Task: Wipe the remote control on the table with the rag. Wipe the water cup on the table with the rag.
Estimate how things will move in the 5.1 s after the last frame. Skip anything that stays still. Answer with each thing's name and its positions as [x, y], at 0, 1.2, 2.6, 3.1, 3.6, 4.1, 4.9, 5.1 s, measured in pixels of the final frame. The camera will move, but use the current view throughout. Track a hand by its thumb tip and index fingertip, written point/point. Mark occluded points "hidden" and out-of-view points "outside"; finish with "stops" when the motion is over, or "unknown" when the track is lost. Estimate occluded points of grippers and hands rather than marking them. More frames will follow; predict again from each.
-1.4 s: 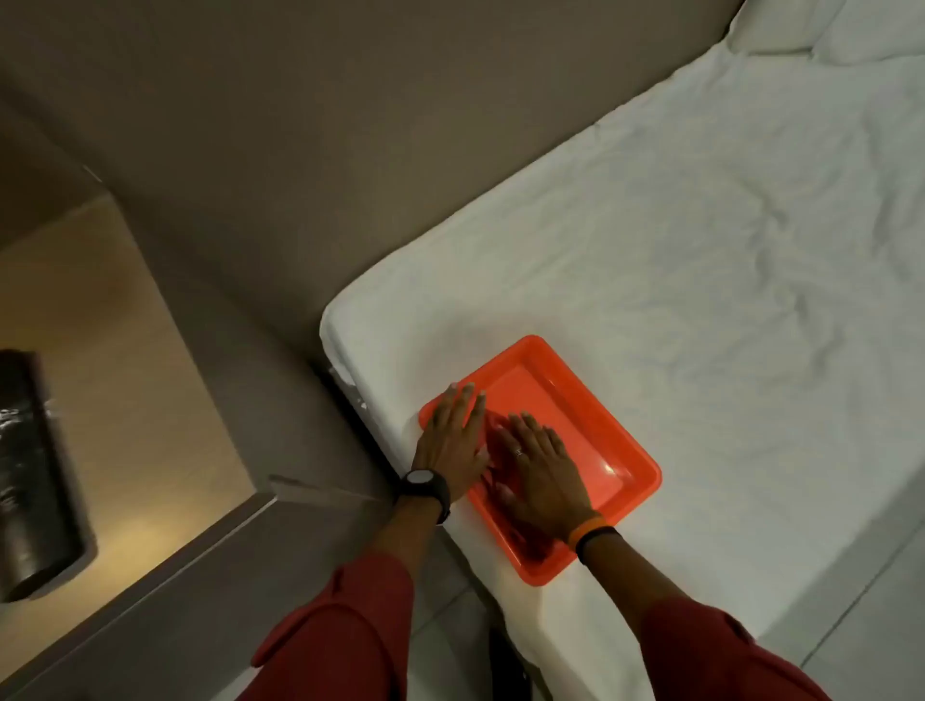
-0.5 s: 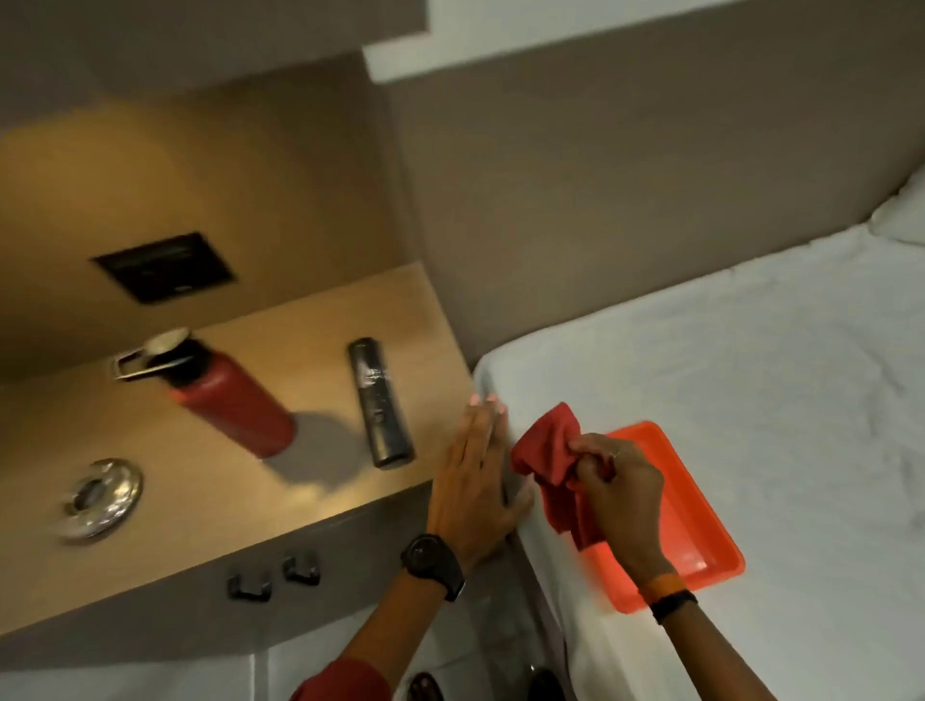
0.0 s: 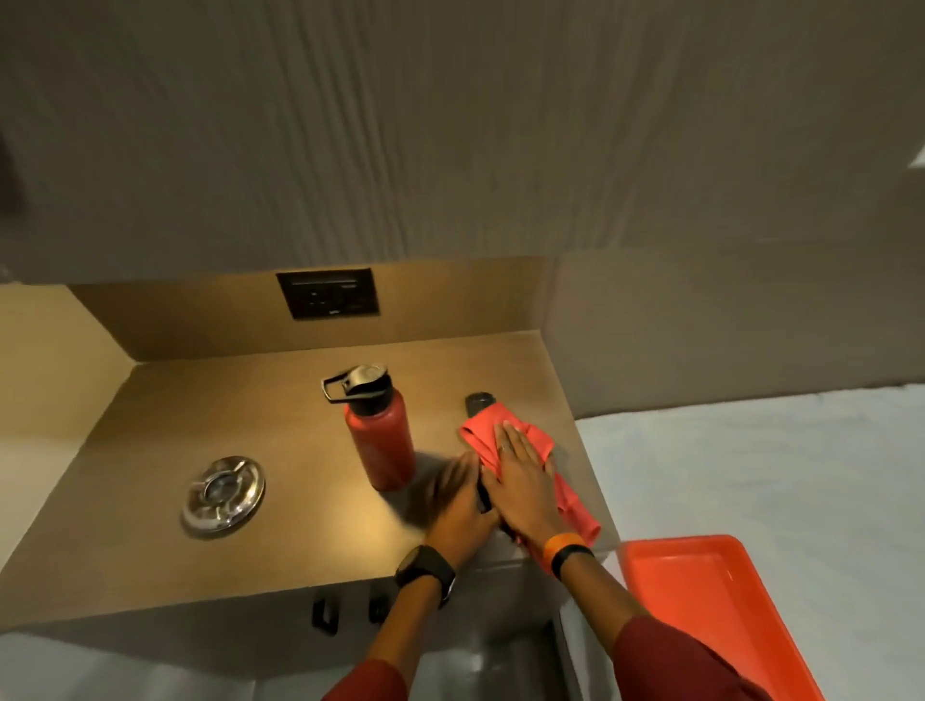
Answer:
red rag: [529, 460] [506, 460] [526, 507] [525, 498] [583, 630] [558, 616] [348, 507] [336, 497]
black remote control: [486, 463] [481, 450] [471, 442] [481, 460] [483, 461] [491, 452] stops
red water bottle: [379, 431] [379, 431] [379, 431] [379, 431] [379, 431] [379, 431] [343, 446] [342, 445]
left hand: [510, 502]/[484, 453] [515, 497]/[458, 418] [454, 416]/[455, 406] [471, 438]/[465, 427] [474, 441]/[460, 430] [488, 431]/[469, 430] [313, 458]/[324, 411] [313, 457]/[332, 412]
right hand: [488, 461]/[499, 425] [496, 426]/[470, 408] [511, 452]/[484, 438] [520, 445]/[494, 432] [561, 564]/[531, 567] [565, 545]/[551, 515] [382, 448]/[372, 421] [364, 431]/[355, 404]

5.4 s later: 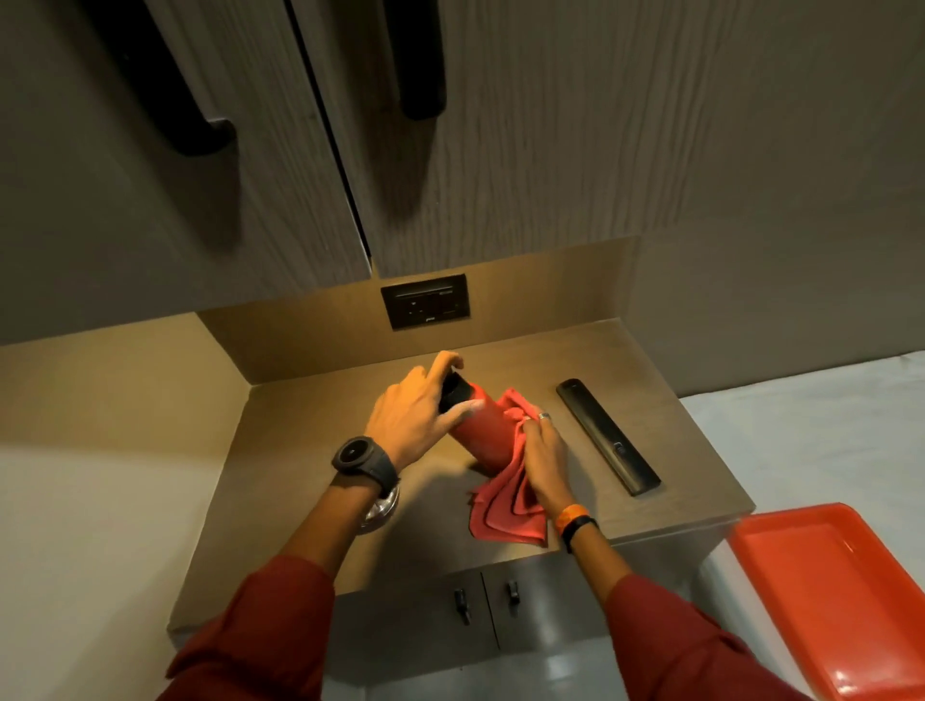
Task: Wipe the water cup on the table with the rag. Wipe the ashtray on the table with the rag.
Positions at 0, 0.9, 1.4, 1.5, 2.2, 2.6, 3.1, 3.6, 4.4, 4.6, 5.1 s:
red rag: [507, 491] [488, 453] [509, 454] [519, 466] [556, 468] [522, 477] [432, 515] [412, 493] [415, 505] [426, 515] [415, 517]
red water bottle: [481, 423] [518, 425] [487, 423] [494, 416] [494, 404] stops
round steel ashtray: [376, 506] [376, 506] [376, 506] [376, 506] [376, 506] [370, 492] [376, 490] [355, 491] [353, 502] [359, 494] [364, 487]
left hand: [478, 402]/[457, 373] [484, 472]/[454, 435] [465, 406]/[450, 413] [475, 385]/[454, 395] [516, 377]/[489, 342] [372, 442]/[365, 442] [383, 532]/[339, 457] [366, 520]/[336, 455] [365, 529]/[351, 463] [376, 523]/[351, 464] [381, 521]/[362, 460]
right hand: [528, 419]/[514, 406] [493, 431]/[484, 411] [521, 426]/[518, 397] [543, 418]/[540, 399] [586, 422]/[584, 398] [502, 517]/[501, 481] [420, 461]/[400, 439] [374, 499]/[354, 469] [361, 487]/[363, 456] [377, 507]/[370, 474] [397, 522]/[362, 499]

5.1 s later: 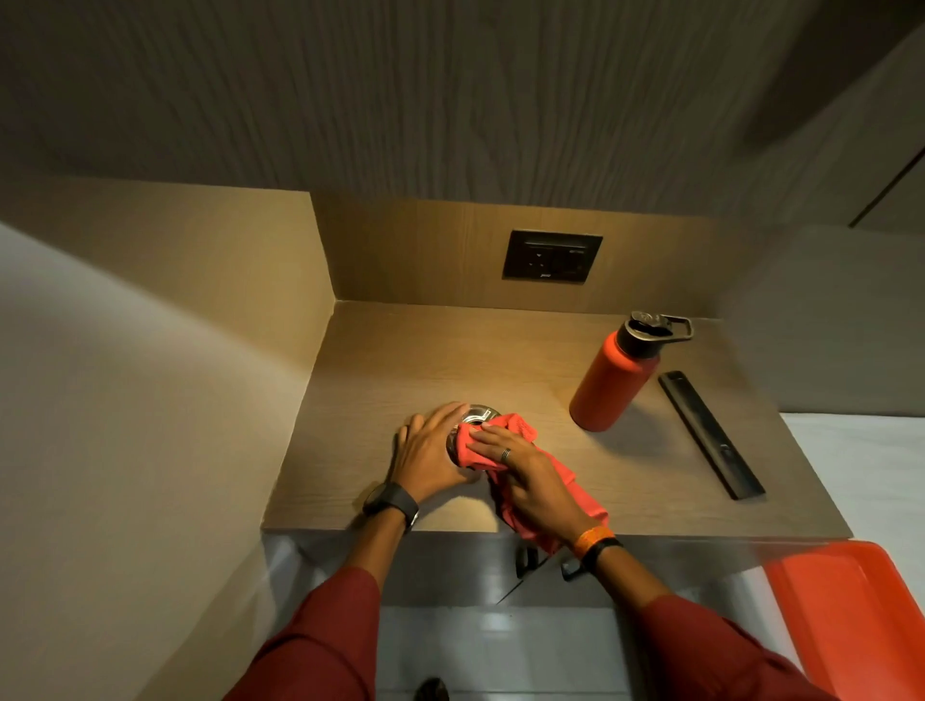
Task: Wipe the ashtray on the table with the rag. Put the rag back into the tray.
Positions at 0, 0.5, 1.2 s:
red rag: [528, 474] [600, 526] outside
left hand: [485, 470]/[465, 404] [551, 477]/[532, 419] [913, 676]/[898, 597]
right hand: [505, 474]/[473, 444] [605, 485]/[590, 456] outside

